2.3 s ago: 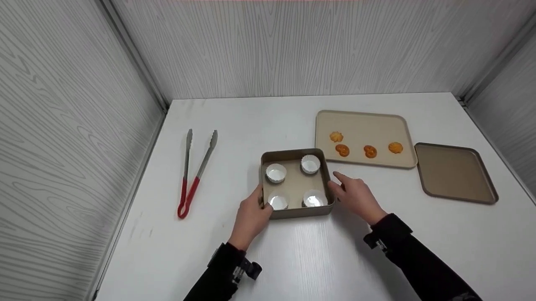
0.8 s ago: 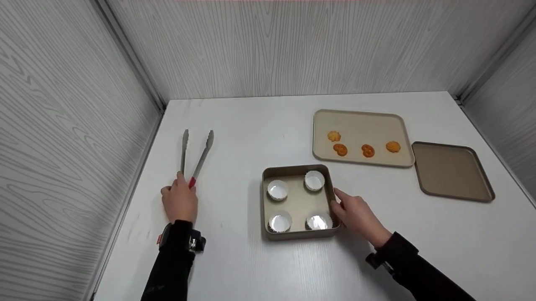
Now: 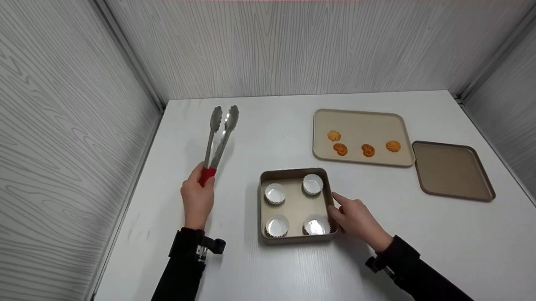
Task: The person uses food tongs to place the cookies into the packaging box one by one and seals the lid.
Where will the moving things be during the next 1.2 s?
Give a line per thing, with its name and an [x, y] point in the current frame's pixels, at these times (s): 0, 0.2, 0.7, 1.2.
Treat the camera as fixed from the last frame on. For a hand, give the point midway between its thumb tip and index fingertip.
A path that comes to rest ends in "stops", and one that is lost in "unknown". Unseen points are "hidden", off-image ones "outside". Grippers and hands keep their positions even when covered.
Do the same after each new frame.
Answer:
red-handled metal tongs: [214, 152] [231, 149] [272, 143] [315, 149]
left hand: [205, 166] [220, 163] [259, 163] [296, 171]
right hand: [325, 195] [327, 190] [327, 173] [313, 170]

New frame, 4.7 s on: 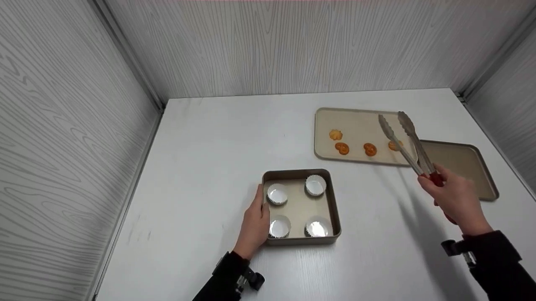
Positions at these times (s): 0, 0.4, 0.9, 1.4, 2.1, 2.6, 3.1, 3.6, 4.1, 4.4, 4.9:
red-handled metal tongs: [420, 163] [423, 169] [424, 171] [424, 172] [424, 172] [425, 172] [425, 173] [418, 170] [399, 171] [383, 179] [368, 195]
round golden cookie: [394, 145] [394, 145] [394, 145] [394, 145] [397, 145] [399, 143] [398, 143] [389, 134] [366, 133] [344, 144] [322, 162]
right hand: [422, 167] [425, 182] [423, 182] [422, 183] [424, 184] [423, 185] [426, 185] [420, 183] [403, 179] [390, 188] [375, 200]

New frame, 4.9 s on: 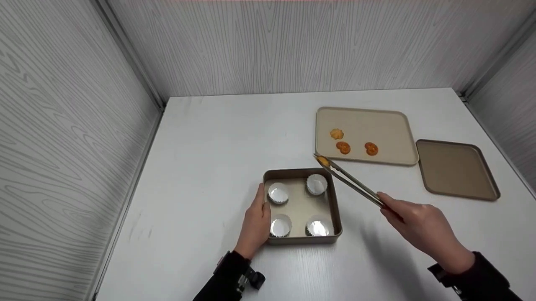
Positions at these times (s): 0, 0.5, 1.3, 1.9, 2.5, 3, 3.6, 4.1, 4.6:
red-handled metal tongs: [369, 195] [364, 205] [361, 202] [359, 201] [359, 201] [359, 203] [357, 201] [358, 204] [366, 199]
round golden cookie: [324, 161] [314, 177] [315, 179] [315, 179] [315, 179] [314, 180] [314, 181] [314, 184] [314, 186]
right hand: [377, 199] [370, 207] [370, 207] [367, 203] [367, 203] [367, 205] [366, 203] [367, 205] [376, 199]

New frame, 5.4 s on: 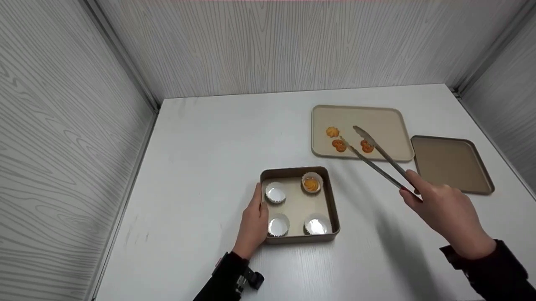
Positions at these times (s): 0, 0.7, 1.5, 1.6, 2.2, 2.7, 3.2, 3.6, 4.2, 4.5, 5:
red-handled metal tongs: [394, 172] [406, 170] [403, 171] [403, 171] [401, 169] [401, 169] [401, 170] [399, 169] [384, 175] [371, 184] [356, 195]
brown pretzel-shaped cookie: [367, 146] [367, 146] [367, 146] [367, 146] [368, 146] [367, 145] [367, 144] [364, 139] [340, 140] [323, 147] [305, 162]
right hand: [403, 182] [415, 184] [410, 182] [410, 182] [405, 180] [405, 180] [406, 181] [406, 180] [391, 183] [379, 188] [364, 198]

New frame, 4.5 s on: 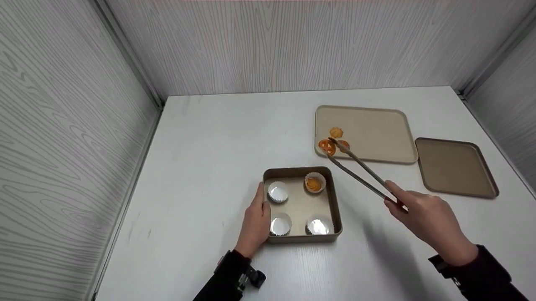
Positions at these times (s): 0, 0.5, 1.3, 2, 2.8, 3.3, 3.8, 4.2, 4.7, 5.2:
red-handled metal tongs: [374, 185] [359, 195] [340, 206] [331, 214] [331, 209] [331, 209] [348, 192] [368, 178] [380, 173] [381, 171]
brown pretzel-shaped cookie: [327, 147] [308, 161] [287, 179] [279, 190] stops
right hand: [383, 189] [367, 199] [349, 209] [337, 216] [335, 209] [337, 209] [355, 197] [375, 187] [387, 184] [387, 181]

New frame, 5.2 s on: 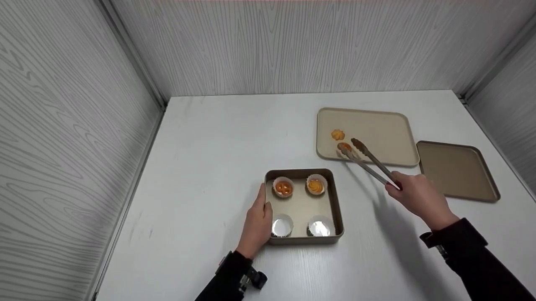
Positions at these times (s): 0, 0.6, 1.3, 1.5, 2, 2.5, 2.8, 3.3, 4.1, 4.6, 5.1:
brown pretzel-shaped cookie: [344, 148] [344, 148] [344, 148] [344, 148] [345, 147] [345, 148] [344, 147] [346, 146] [342, 138] [338, 138] [328, 148]
right hand: [389, 184] [391, 181] [387, 177] [387, 176] [387, 173] [387, 175] [386, 175] [388, 176] [391, 176] [388, 177] [387, 189]

